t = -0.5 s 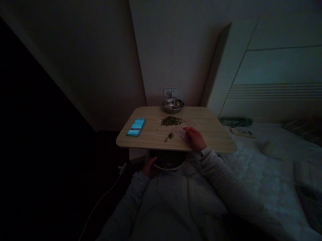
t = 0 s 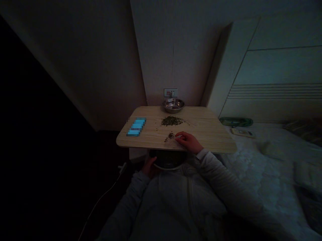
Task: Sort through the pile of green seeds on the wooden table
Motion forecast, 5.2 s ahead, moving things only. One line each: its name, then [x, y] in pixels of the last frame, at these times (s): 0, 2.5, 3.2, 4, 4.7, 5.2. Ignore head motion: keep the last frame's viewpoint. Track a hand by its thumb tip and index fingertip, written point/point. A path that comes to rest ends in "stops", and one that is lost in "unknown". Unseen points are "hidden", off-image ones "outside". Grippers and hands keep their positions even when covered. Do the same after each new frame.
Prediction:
clear plastic scraper: [173, 139] [187, 124] [172, 131] [176, 135] [177, 144] [174, 142]
right hand: [175, 139]/[174, 138] [190, 123]/[189, 123] [176, 130]/[175, 130] [180, 132]/[180, 133] [181, 142]/[181, 144] [177, 140]/[177, 141]

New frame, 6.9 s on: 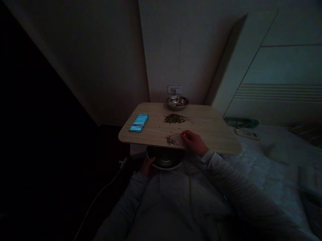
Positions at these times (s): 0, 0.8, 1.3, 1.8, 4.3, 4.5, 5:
clear plastic scraper: [176, 138] [176, 139] [176, 140] [178, 141] [175, 140] [175, 140] [183, 138]
left hand: [157, 164]/[152, 159] [156, 157]/[154, 153] [157, 163]/[153, 157] stops
right hand: [181, 136]/[180, 137] [180, 137]/[180, 139] [181, 138]/[180, 140] [182, 139]/[181, 140] [180, 139]/[179, 140] [179, 139]/[179, 140] [188, 135]/[188, 137]

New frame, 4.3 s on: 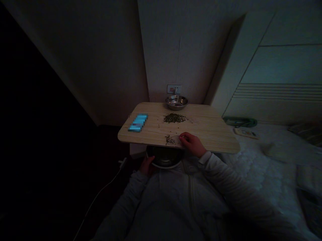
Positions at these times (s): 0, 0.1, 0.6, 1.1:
clear plastic scraper: [175, 139] [174, 139] [182, 137] [181, 138]
left hand: [157, 165]/[152, 159] [156, 164]/[152, 159] [158, 163]/[153, 158] [157, 157]/[153, 154]
right hand: [179, 138]/[179, 139] [178, 138]/[178, 139] [187, 135]/[187, 137] [186, 136]/[186, 138]

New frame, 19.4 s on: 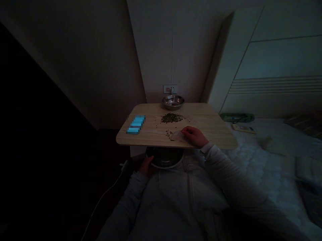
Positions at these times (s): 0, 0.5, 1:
large steel bowl: [165, 157] [168, 156] [172, 156]

